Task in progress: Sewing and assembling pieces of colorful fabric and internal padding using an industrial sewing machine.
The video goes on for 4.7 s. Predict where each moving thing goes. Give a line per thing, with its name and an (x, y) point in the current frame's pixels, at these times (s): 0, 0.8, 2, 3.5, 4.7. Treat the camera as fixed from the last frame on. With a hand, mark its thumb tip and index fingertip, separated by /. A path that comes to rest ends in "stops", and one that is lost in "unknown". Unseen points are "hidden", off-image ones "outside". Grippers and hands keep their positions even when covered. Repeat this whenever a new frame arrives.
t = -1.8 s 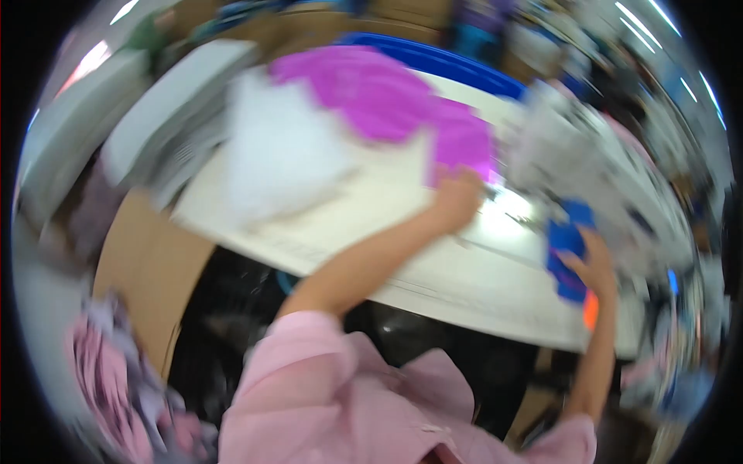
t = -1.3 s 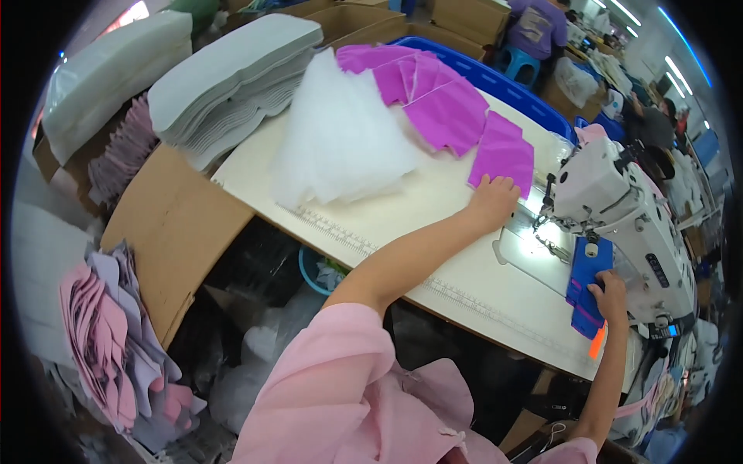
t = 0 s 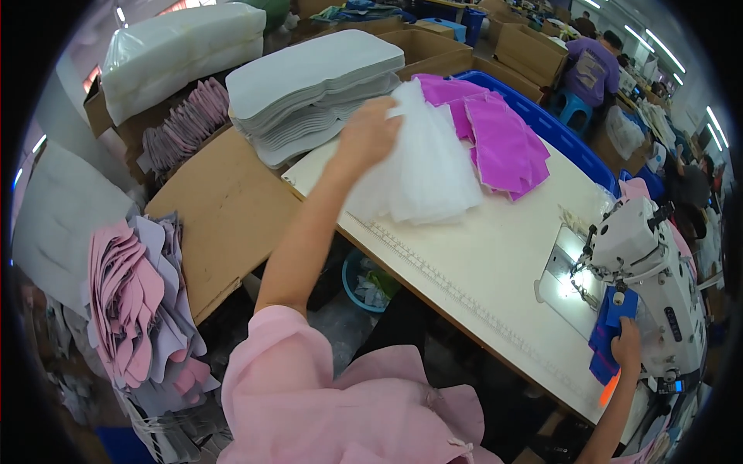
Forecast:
white padding sheet: (412, 157) (361, 117) (476, 318) hidden hidden
blue fabric panel: (613, 328) (612, 334) (547, 351) (503, 314) (497, 315)
left hand: (399, 121)/(396, 104) (343, 77)/(352, 80) (506, 308)/(512, 292) (546, 269)/(539, 251) (537, 267)/(533, 262)
right hand: (618, 337)/(621, 319) (626, 340)/(632, 337) (540, 394)/(547, 381) (500, 355)/(508, 345) (501, 358)/(504, 348)

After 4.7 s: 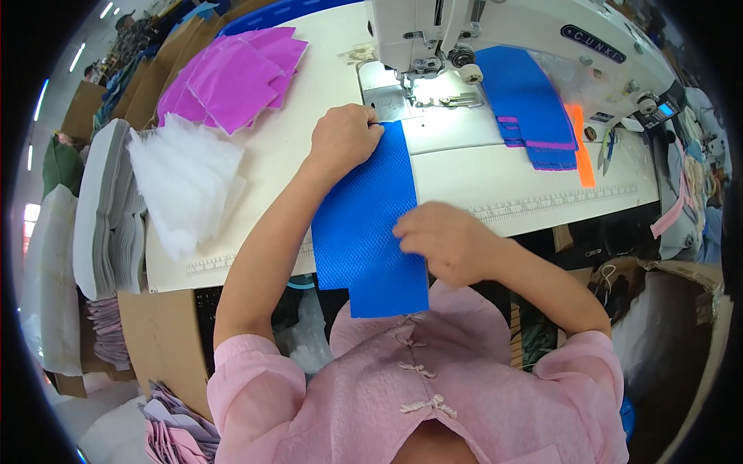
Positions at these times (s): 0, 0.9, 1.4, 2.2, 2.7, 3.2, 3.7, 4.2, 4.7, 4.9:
blue fabric panel: (371, 218) (375, 216) (383, 204) (390, 193) (399, 185) (390, 173) (392, 177) (388, 171) stops
left hand: (375, 129)/(371, 128) (389, 128)/(380, 121) (397, 111)/(394, 115) (401, 99)/(395, 102) (398, 91)/(397, 92) (440, 271)/(437, 226) (416, 253)/(425, 236) (409, 250)/(424, 237) (411, 255)/(427, 240) (418, 253)/(429, 240)
right hand: (414, 256)/(405, 246) (408, 206)/(404, 156) (420, 190)/(414, 144) (422, 171)/(419, 130) (428, 144)/(416, 119) (431, 140)/(421, 115) (458, 250)/(460, 243) (446, 248)/(446, 245) stops

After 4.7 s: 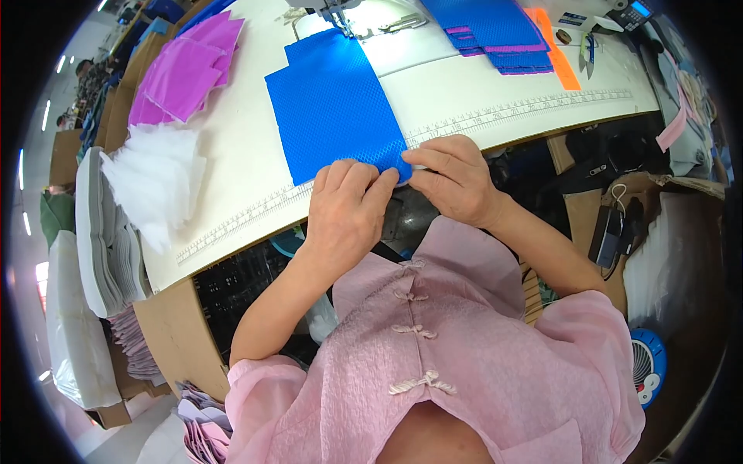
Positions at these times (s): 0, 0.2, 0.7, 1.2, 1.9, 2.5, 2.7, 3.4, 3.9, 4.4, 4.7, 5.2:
blue fabric panel: (334, 110) (335, 109) (334, 110) (340, 113) (338, 101) (314, 60) (307, 51) (292, 19) (298, 14) (294, 64) (280, 122) (297, 130)
left hand: (380, 193)/(393, 172) (388, 190)/(395, 172) (388, 188)/(384, 177) (369, 120)/(359, 97) (390, 122)/(377, 87) (372, 91)/(369, 76) (369, 100)/(372, 88) (349, 60)/(350, 51) (349, 48)/(353, 42) (319, 117)/(324, 108) (278, 198)/(281, 188) (284, 170)/(270, 173)
right hand: (417, 182)/(416, 175) (418, 180)/(416, 173) (417, 186)/(410, 171) (411, 192)/(410, 181) (428, 171)/(415, 161) (405, 110)/(392, 104) (394, 101)/(383, 91) (372, 86)/(363, 55) (385, 77)/(376, 57) (355, 91)/(326, 74) (338, 77)/(318, 72) (385, 103)/(367, 96)

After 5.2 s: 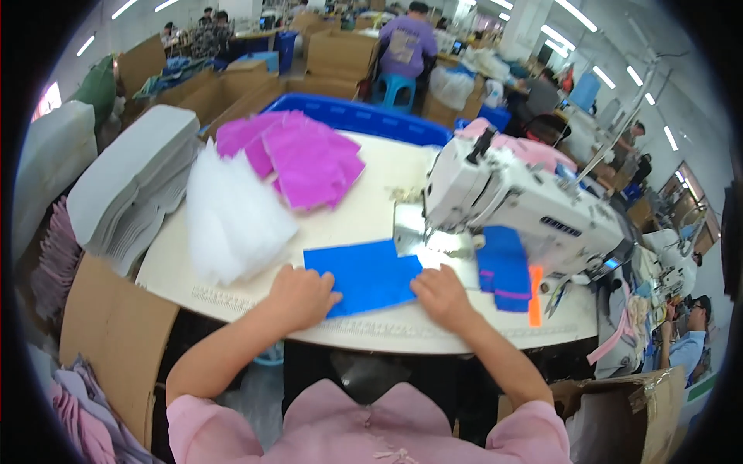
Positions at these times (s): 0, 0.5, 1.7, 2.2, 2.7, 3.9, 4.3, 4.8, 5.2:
blue fabric panel: (360, 277) (375, 286) (377, 303) stops
left hand: (335, 298)/(319, 290) (383, 289)/(359, 269) unknown
right hand: (422, 294)/(416, 285) (422, 338)/(419, 329) (423, 315)/(418, 296) (413, 316)/(411, 292) (404, 318)/(402, 297) (402, 310)/(409, 277) (400, 299)/(410, 267) (413, 301)/(416, 271) (420, 301)/(423, 270)

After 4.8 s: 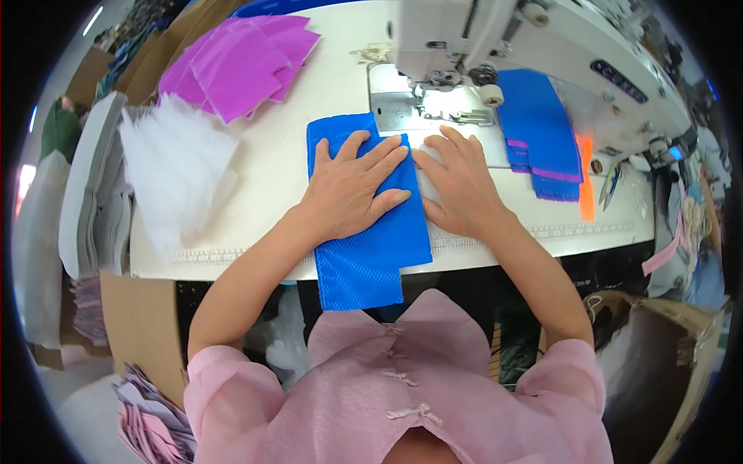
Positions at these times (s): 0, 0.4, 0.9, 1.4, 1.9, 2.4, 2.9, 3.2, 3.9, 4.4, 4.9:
blue fabric panel: (366, 211) (370, 205) (370, 204) (368, 204) (368, 191) (375, 172) (376, 166) (377, 165) (380, 158) (377, 155) (374, 154)
left hand: (403, 193)/(397, 147) (409, 184)/(412, 148) (408, 187)/(416, 157) (405, 186)/(409, 155) (402, 171)/(411, 143) (411, 151)/(419, 126) (411, 144)/(419, 121) (410, 144)/(419, 121) (410, 193)/(418, 170) (403, 217)/(417, 202) (404, 220)/(418, 206)
right hand: (419, 196)/(415, 155) (429, 194)/(424, 152) (426, 190)/(425, 147) (421, 191)/(424, 149) (421, 182)/(422, 146) (426, 160)/(432, 129) (427, 155)/(432, 125) (428, 156)/(432, 124) (443, 237)/(444, 199) (444, 239)/(438, 201) (444, 251)/(433, 209)

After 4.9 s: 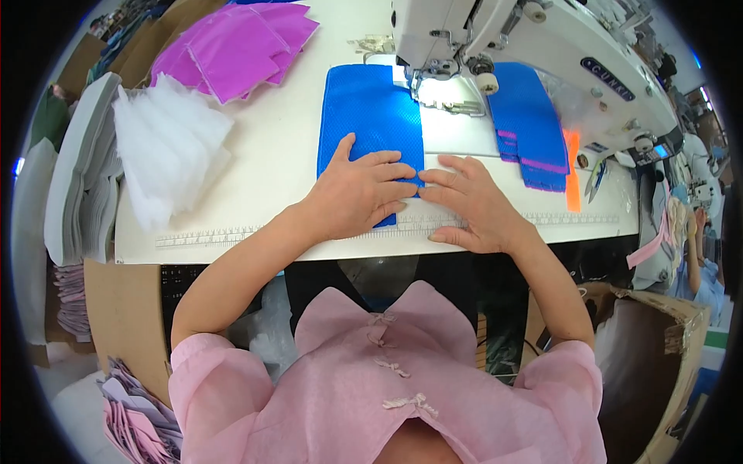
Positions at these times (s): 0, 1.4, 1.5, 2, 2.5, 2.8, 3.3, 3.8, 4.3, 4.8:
blue fabric panel: (368, 139) (375, 60) (382, 58) (312, 54) (319, 37) (299, 43) stops
white padding sheet: (169, 147) (169, 147) (169, 147) (169, 147) (169, 147) (169, 147) (169, 147) (174, 138) (130, 154) (392, 200)
blue fabric panel: (528, 121) (528, 121) (528, 121) (528, 121) (528, 121) (510, 112) (536, 122) (531, 120) (549, 136) (534, 153)
left hand: (396, 204)/(409, 191) (361, 68)/(338, 56) (358, 64)/(345, 51) (292, 55)/(303, 45) (307, 37)/(307, 16) (299, 88)/(302, 57) (153, 197)/(149, 184) (148, 158)/(151, 159) (161, 145)/(160, 130) (388, 216)/(395, 180)
right hand: (435, 235)/(424, 193) (428, 149)/(430, 123) (432, 147)/(435, 122) (414, 146)/(424, 128) (518, 139)/(527, 126) (522, 122)/(526, 115) (554, 118)/(557, 119) (558, 125)/(553, 127) (548, 114)/(525, 109) (545, 186)/(542, 184)

